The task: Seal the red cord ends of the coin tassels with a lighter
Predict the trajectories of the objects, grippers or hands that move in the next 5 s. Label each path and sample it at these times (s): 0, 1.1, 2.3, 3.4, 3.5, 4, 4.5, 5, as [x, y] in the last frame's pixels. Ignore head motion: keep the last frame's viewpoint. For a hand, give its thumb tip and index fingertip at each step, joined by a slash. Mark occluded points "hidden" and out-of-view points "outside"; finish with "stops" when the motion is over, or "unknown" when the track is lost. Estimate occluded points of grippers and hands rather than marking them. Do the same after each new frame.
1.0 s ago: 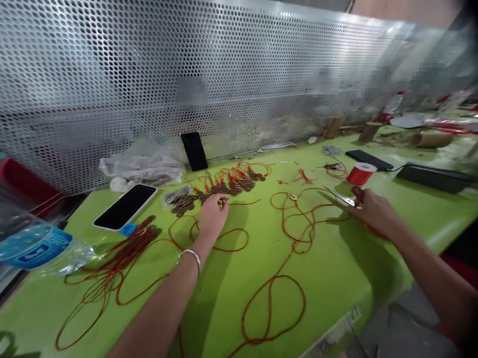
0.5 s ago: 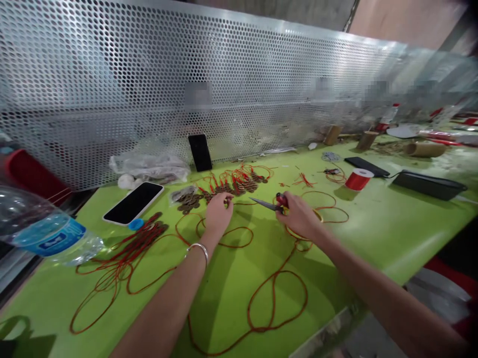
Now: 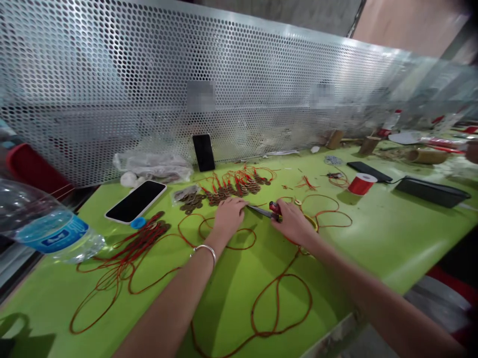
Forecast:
scissors with red and yellow handles: [273, 216] [337, 193] [355, 198] [364, 207] stops
red lighter: [275, 208] [348, 180] [355, 184] [269, 195] [262, 196] [274, 191] [260, 198] [262, 197]
left hand: [241, 209]/[249, 204] [248, 204]/[248, 206] [246, 198]/[247, 199] [243, 208]/[243, 210] [240, 208]/[240, 209] [244, 208]/[244, 210] [236, 200]/[237, 201] [240, 202]/[240, 204]
right hand: [275, 218]/[276, 215] [329, 187]/[338, 185] [345, 192]/[353, 191] [270, 199]/[266, 198] [262, 200]/[259, 199] [261, 197]/[267, 197] [257, 198]/[264, 210] [258, 190]/[264, 203]

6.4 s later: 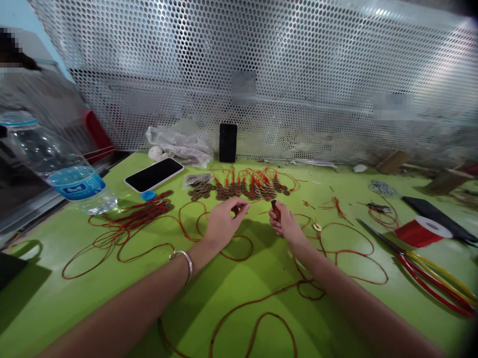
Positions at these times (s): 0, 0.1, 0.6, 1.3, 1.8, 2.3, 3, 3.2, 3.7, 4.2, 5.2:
scissors with red and yellow handles: [412, 264] [412, 264] [412, 264] [412, 264] [412, 264] [412, 264] [406, 256] [406, 258] [404, 255] [402, 256] [294, 232]
red lighter: [276, 210] [277, 210] [277, 210] [276, 210] [276, 210] [275, 216] [414, 247] [413, 244] [418, 245] [417, 245] [296, 227]
left hand: [247, 206]/[249, 209] [247, 207]/[249, 209] [248, 207]/[250, 209] [248, 207]/[250, 209] [248, 207]/[249, 209] [247, 205]/[248, 208] [242, 208]/[243, 210] [241, 212]/[241, 214] [241, 215]/[241, 216] [241, 215]/[242, 217] [243, 218]/[243, 218]
right hand: [273, 201]/[275, 217] [274, 203]/[275, 216] [274, 205]/[275, 216] [274, 204]/[275, 216] [273, 203]/[275, 216] [264, 223]/[277, 233] [389, 249]/[419, 257] [390, 247]/[414, 255] [391, 247]/[412, 253] [390, 247]/[411, 254] [291, 233]/[292, 231]

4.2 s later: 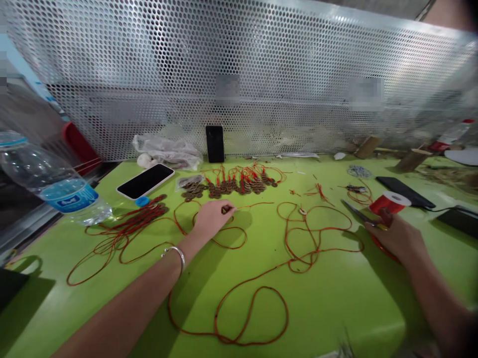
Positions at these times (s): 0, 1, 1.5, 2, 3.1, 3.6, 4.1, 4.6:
scissors with red and yellow handles: [375, 228] [281, 218] [282, 224] [291, 216] [313, 215] stops
red lighter: [385, 216] [283, 214] [283, 219] [300, 208] [311, 204] [261, 210] stops
left hand: [233, 210]/[234, 211] [235, 212]/[236, 213] [234, 211]/[235, 213] [234, 208]/[233, 207] [242, 204]/[243, 206] [240, 205]/[240, 207] [244, 207]/[244, 209] [244, 207]/[244, 209]
right hand: [365, 222]/[381, 224] [279, 220]/[280, 218] [280, 225]/[284, 226] [287, 216]/[287, 212] [301, 211]/[312, 211] [251, 208]/[261, 219] [254, 208]/[258, 217] [256, 207]/[260, 217]

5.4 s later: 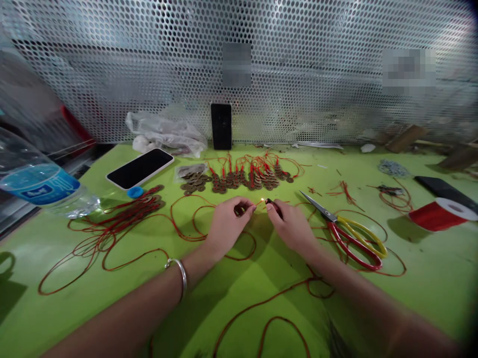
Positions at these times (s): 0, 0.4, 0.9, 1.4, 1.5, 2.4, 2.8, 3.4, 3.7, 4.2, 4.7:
red lighter: [275, 208] [276, 208] [305, 191] [310, 192] [311, 191] [282, 198] [282, 199] [281, 201] [282, 201] [287, 197] [339, 205]
short red cord piece: [283, 202] [283, 202] [283, 202] [283, 202] [283, 202] [271, 205] [271, 205] [270, 205] [270, 205] [274, 203] [277, 203]
left hand: [255, 207]/[255, 210] [253, 207]/[254, 209] [244, 197]/[244, 198] [243, 189]/[243, 190] [242, 187]/[242, 187] [253, 210]/[253, 213] [253, 210]/[252, 212] [253, 209]/[252, 211] [254, 209]/[252, 211] [258, 214]/[261, 211] [257, 214]/[255, 212]
right hand: [267, 207]/[271, 218] [267, 205]/[274, 218] [297, 195]/[305, 208] [301, 199]/[310, 203] [301, 200]/[310, 203] [277, 206]/[280, 204] [277, 206]/[280, 205] [278, 206]/[280, 206] [278, 206]/[280, 207] [284, 203]/[289, 202] [330, 226]/[341, 217]

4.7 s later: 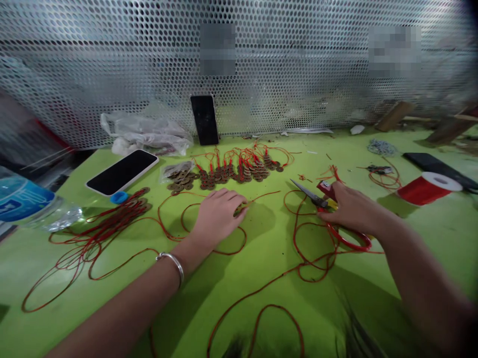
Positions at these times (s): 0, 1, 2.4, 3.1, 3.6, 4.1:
scissors with red and yellow handles: [330, 210] [287, 228] [279, 219] [405, 200] [401, 213] [397, 211]
red lighter: [327, 190] [276, 230] [279, 223] [407, 175] [396, 191] [396, 187]
long red cord: [229, 254] [231, 254] [231, 252] [232, 263] hidden outside
left hand: [246, 208]/[244, 205] [243, 205]/[242, 207] [242, 205]/[242, 206] [243, 180]/[242, 181] unknown
right hand: [319, 211]/[330, 201] [286, 238]/[267, 210] [287, 232]/[276, 212] [385, 188]/[391, 189] [386, 199]/[392, 201] [384, 194]/[390, 197]

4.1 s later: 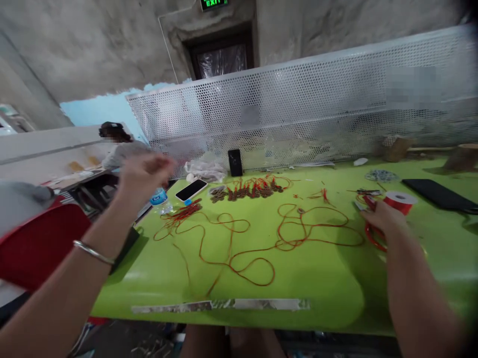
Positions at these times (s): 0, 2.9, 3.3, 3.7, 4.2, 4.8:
red lighter: [370, 203] [261, 204] [252, 202] [256, 205] [259, 204] [249, 214]
long red cord: [228, 244] [234, 218] [236, 219] [237, 219] [238, 220] [231, 214]
left hand: [187, 182]/[190, 181] [226, 193]/[226, 198] [229, 199]/[229, 204] [229, 204]/[233, 204] [240, 207]/[243, 209] [231, 189]/[234, 193]
right hand: [361, 208]/[369, 211] [266, 204]/[263, 205] [245, 209]/[245, 203] [246, 208]/[248, 209] [248, 207]/[250, 208] [242, 218]/[241, 220]

